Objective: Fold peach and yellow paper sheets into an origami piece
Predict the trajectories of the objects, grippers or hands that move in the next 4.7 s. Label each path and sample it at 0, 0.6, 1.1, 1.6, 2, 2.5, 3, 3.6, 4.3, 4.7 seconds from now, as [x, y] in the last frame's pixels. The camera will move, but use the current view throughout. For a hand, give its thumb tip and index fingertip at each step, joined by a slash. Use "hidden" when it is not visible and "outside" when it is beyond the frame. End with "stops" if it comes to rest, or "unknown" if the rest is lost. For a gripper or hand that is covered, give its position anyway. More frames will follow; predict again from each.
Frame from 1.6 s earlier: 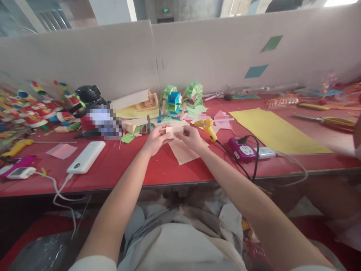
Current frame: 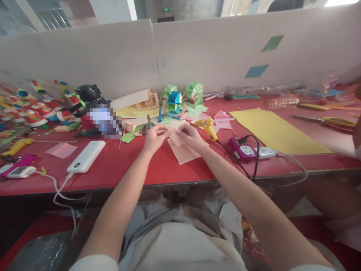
folded peach paper: [175, 138] [175, 135] [174, 136] [174, 135] [175, 134] [175, 133] [175, 133] [170, 131] [174, 138] [174, 139]
left hand: [174, 131]/[169, 130] [172, 130]/[171, 131] [171, 130]/[169, 131] [173, 131]/[171, 134] [176, 134]/[171, 136] [173, 133]/[169, 130] [176, 134]/[177, 128] [173, 135]/[166, 124] [174, 138]/[170, 128] [173, 138]/[173, 130]
right hand: [175, 130]/[180, 133] [177, 129]/[181, 131] [176, 130]/[181, 133] [177, 130]/[182, 131] [178, 128]/[183, 130] [179, 127]/[182, 129] [176, 131]/[175, 133] [174, 132]/[171, 129] [180, 128]/[183, 126] [183, 127]/[184, 128]

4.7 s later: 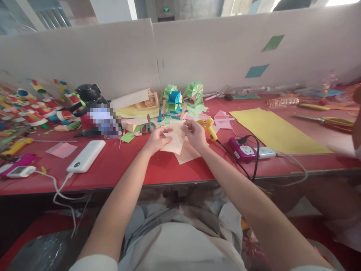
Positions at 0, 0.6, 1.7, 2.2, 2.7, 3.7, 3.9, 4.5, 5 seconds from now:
left hand: [173, 138]/[173, 130] [172, 134]/[170, 130] [172, 133]/[171, 130] [171, 132]/[172, 131] [171, 129]/[171, 131] [173, 131]/[173, 132] [172, 132]/[173, 132] [170, 131]/[171, 132] [170, 129]/[172, 129]
right hand: [183, 127]/[184, 128] [182, 126]/[184, 129] [179, 128]/[180, 127] [175, 133]/[173, 131] [175, 136]/[172, 135] [174, 135]/[173, 133] [175, 134]/[173, 133] [174, 134]/[172, 134] [174, 136]/[173, 136]

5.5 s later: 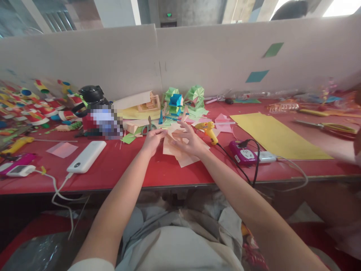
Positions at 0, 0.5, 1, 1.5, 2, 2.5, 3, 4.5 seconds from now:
folded peach paper: [172, 142] [173, 141] [177, 140] [172, 128] [176, 131] [172, 126] [176, 128] [173, 127]
left hand: [170, 130]/[169, 131] [171, 131]/[169, 133] [176, 133]/[173, 137] [163, 125]/[163, 130] [173, 133]/[174, 131] [168, 128]/[169, 127] [175, 139]/[176, 134] [171, 130]/[172, 135]
right hand: [173, 143]/[172, 137] [178, 134]/[180, 133] [179, 132]/[181, 130] [183, 127]/[186, 130] [176, 133]/[176, 132] [172, 143]/[173, 129] [177, 133]/[176, 133] [174, 138]/[169, 134]

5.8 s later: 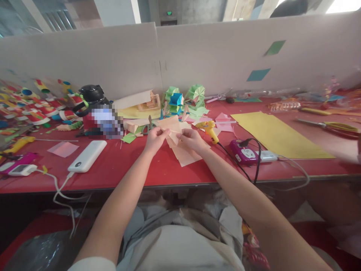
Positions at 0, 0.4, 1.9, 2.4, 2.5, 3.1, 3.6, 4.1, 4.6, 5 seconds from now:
folded peach paper: [172, 128] [174, 133] [173, 132] [171, 130] [173, 132] [176, 136] [173, 137] [171, 140] [170, 141] [176, 145]
left hand: [170, 129]/[167, 133] [175, 133]/[171, 134] [171, 131]/[169, 128] [168, 128]/[167, 126] [168, 128]/[168, 130] [171, 137]/[173, 134] [174, 135]/[172, 131] [169, 131]/[170, 131] [173, 133]/[173, 131] [180, 138]/[175, 136]
right hand: [176, 134]/[179, 139] [175, 135]/[176, 139] [175, 135]/[180, 141] [176, 134]/[181, 139] [177, 132]/[182, 138] [183, 126]/[184, 127] [177, 134]/[178, 131] [179, 135]/[177, 134] [179, 135]/[176, 134] [176, 135]/[176, 137]

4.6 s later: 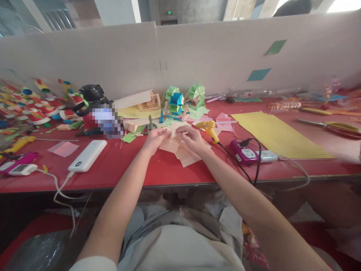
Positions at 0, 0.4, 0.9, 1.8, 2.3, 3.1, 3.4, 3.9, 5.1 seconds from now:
left hand: [173, 132]/[173, 131] [180, 138]/[176, 136] [175, 136]/[177, 134] [174, 134]/[174, 135] [174, 135]/[174, 135] [178, 135]/[176, 136] [175, 136]/[174, 134] [172, 132]/[171, 130] [174, 132]/[172, 133]

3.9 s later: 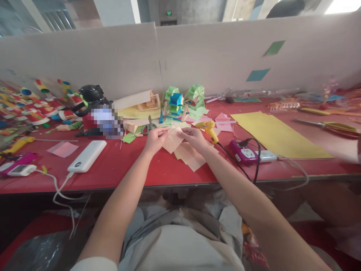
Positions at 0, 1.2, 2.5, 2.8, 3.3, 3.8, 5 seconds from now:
left hand: [172, 132]/[171, 131] [173, 132]/[172, 133] [174, 133]/[173, 132] [175, 134]/[172, 135] [178, 138]/[174, 139] [177, 137]/[174, 137] [179, 140]/[177, 139]
right hand: [178, 131]/[178, 132] [177, 131]/[180, 138] [178, 131]/[183, 140] [177, 133]/[184, 139] [177, 132]/[179, 137] stops

